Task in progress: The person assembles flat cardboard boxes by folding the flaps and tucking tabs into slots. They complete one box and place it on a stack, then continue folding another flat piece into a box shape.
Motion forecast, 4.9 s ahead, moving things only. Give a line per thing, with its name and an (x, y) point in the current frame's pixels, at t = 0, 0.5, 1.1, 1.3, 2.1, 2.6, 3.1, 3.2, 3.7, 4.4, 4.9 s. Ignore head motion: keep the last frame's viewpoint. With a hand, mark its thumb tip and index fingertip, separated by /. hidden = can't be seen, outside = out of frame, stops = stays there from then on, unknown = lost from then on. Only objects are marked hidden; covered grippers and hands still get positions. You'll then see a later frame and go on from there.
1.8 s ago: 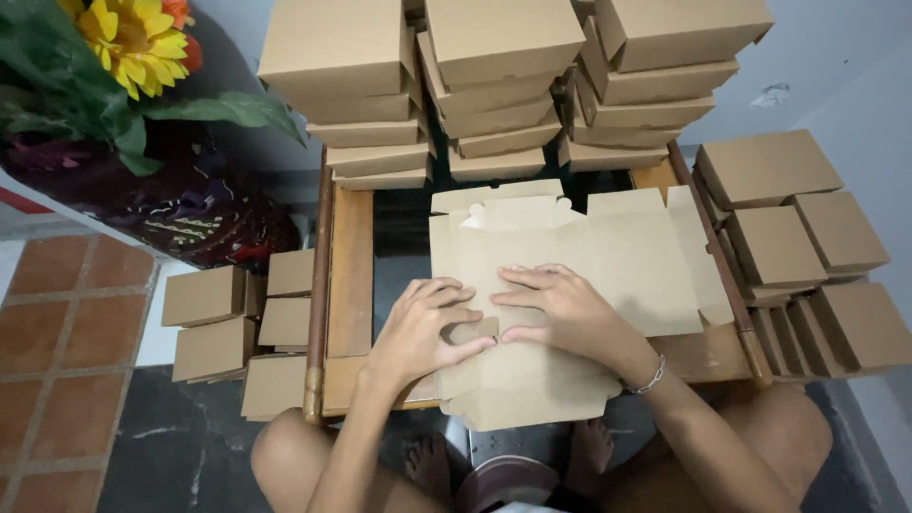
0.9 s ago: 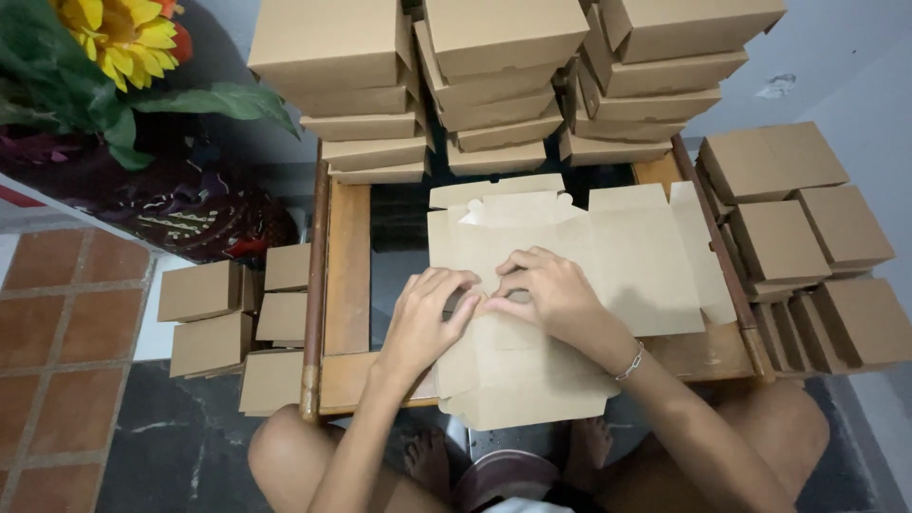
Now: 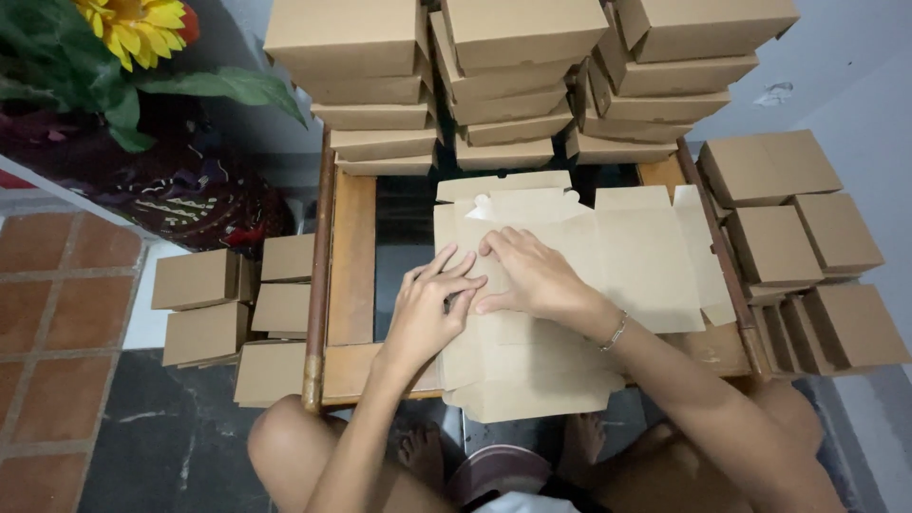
flat brown cardboard box blank: (589, 266) (588, 267) (589, 266) (587, 264) (561, 258) stops
left hand: (471, 296)/(487, 284) (475, 290)/(485, 281) (484, 293)/(486, 282) (495, 306)/(486, 284) (480, 331)/(464, 330) (487, 327)/(486, 320) (483, 299)/(486, 288) (484, 299)/(484, 283) (480, 297)/(480, 290) (475, 289)/(482, 295) (477, 286)/(478, 298)
right hand: (484, 314)/(485, 257) (463, 321)/(479, 261) (510, 313)/(528, 281) (534, 352)/(533, 306) (531, 357)/(519, 312) (527, 329)/(519, 312) (527, 291)/(525, 293) (527, 288)/(524, 284) (533, 298)/(536, 266) (505, 307)/(511, 269) (476, 306)/(478, 269)

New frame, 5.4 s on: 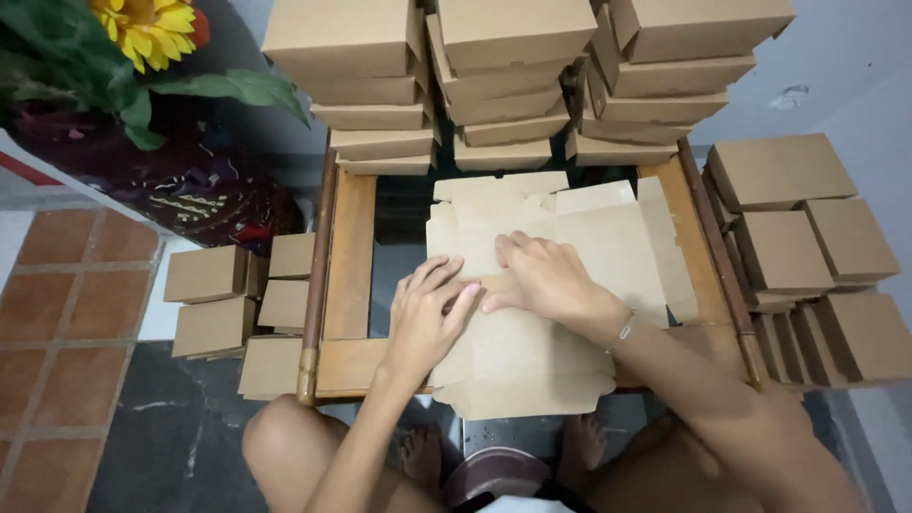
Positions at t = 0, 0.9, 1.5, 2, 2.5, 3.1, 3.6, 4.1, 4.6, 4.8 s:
flat brown cardboard box blank: (557, 261) (558, 261) (543, 258) (518, 272) (517, 270) (516, 270) (519, 271) (519, 270) (522, 273) (527, 274)
left hand: (478, 288)/(477, 291) (491, 314)/(476, 278) (488, 310)/(491, 310) (467, 337)/(461, 326) (506, 327)/(487, 319) (496, 312)/(483, 302) (500, 303)/(486, 299) (504, 305)/(487, 301) (510, 314)/(502, 297) (532, 321)/(522, 310)
right hand: (491, 310)/(507, 269) (536, 316)/(556, 285) (543, 356)/(555, 295) (515, 368)/(519, 311) (523, 316)/(534, 312) (531, 332)/(542, 300) (501, 323)/(522, 301) (523, 330)/(542, 302) (549, 339)/(568, 312) (548, 340)/(571, 308)

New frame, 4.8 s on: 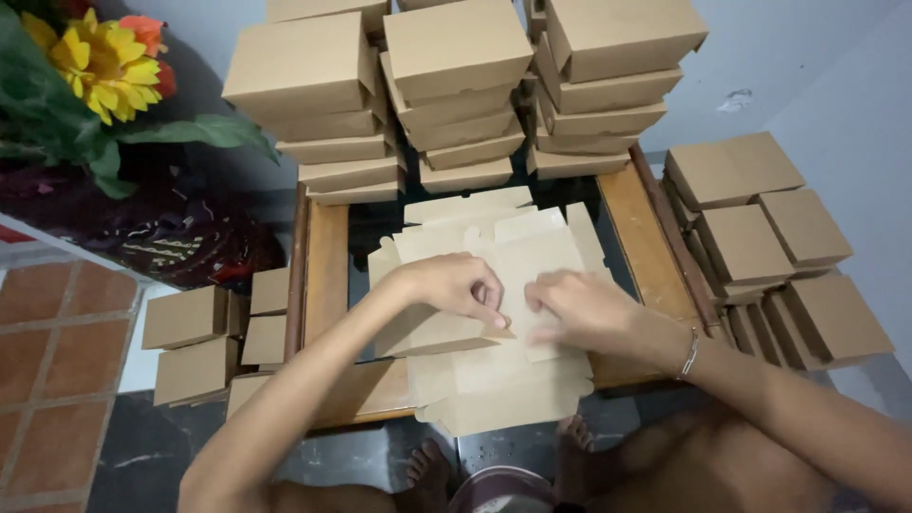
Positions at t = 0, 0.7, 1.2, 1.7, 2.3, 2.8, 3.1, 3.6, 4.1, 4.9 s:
flat brown cardboard box blank: (494, 284) (487, 290) (429, 281) (428, 279) stops
left hand: (502, 329)/(493, 319) (461, 250)/(466, 250) (414, 241)/(415, 244) (469, 340)/(465, 326) (450, 325)/(451, 323) (455, 310)/(445, 294) (454, 309)/(443, 297) (445, 302)/(444, 302) (451, 310)/(444, 301) (458, 304)/(446, 299)
right hand: (521, 345)/(541, 313) (567, 228)/(561, 210) (521, 353)/(506, 304) (505, 307)/(523, 318) (504, 311)/(508, 304) (515, 322)/(521, 297) (504, 326)/(512, 297) (475, 327)/(487, 301) (447, 332)/(475, 309) (505, 329)/(538, 291)

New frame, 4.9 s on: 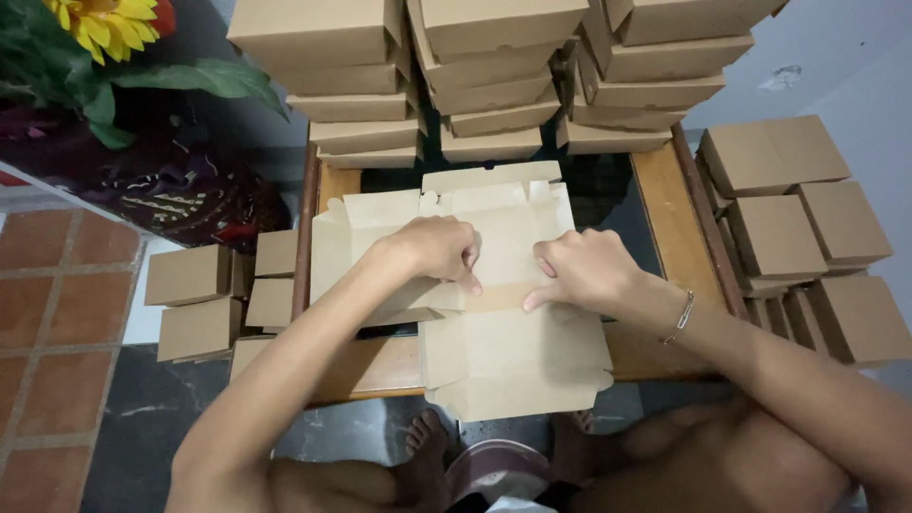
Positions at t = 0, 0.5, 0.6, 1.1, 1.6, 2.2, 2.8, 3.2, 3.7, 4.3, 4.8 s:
flat brown cardboard box blank: (440, 255) (440, 256) (442, 256) (424, 258) (411, 265) stops
left hand: (477, 284)/(465, 278) (477, 289)/(474, 266) (488, 293)/(488, 275) (492, 292)/(494, 292) (503, 305)/(479, 306) (495, 317)/(505, 264) (518, 312)/(518, 225) (514, 293)/(519, 226) (509, 281)/(519, 227) (504, 288)/(519, 230) (490, 287)/(519, 227)
right hand: (526, 315)/(563, 276) (573, 307)/(603, 276) (579, 305)/(601, 276) (544, 339)/(547, 308) (520, 338)/(526, 316) (518, 303)/(521, 308) (518, 308)/(541, 287) (516, 314)/(540, 286) (501, 311)/(525, 289) (522, 312)/(552, 290) (537, 308)/(566, 290)

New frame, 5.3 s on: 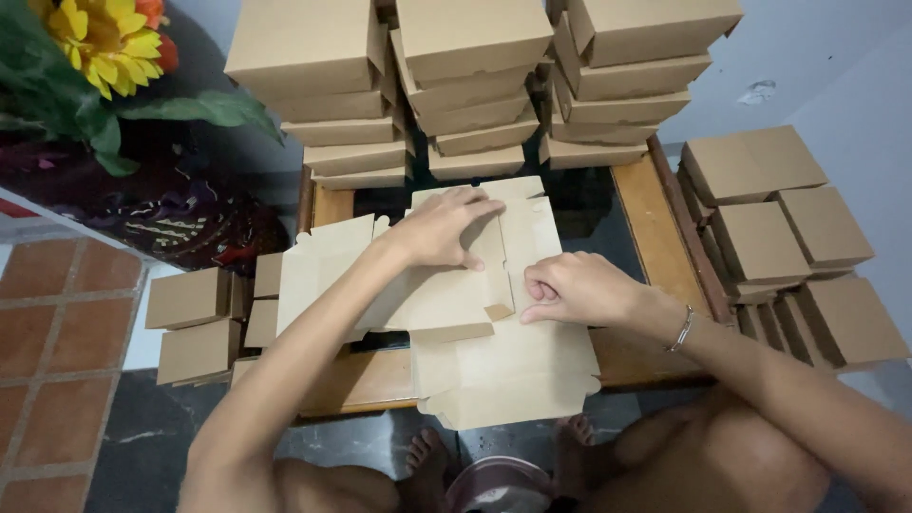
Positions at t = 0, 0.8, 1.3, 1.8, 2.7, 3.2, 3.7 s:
flat brown cardboard box blank: (402, 279) (372, 288) (404, 231) (497, 192) (552, 259) (554, 253) (551, 264)
left hand: (480, 272)/(501, 207) (453, 178)/(444, 186) (225, 34)/(226, 66) (333, 218)/(315, 212) (478, 345)/(462, 326) (481, 348)/(466, 344) (458, 325)/(451, 337)
right hand: (528, 322)/(546, 302) (534, 337)/(538, 306) (582, 402)/(494, 339) (602, 218)/(601, 233) (520, 343)/(492, 293) (491, 337)/(489, 305) (487, 338)/(483, 323)

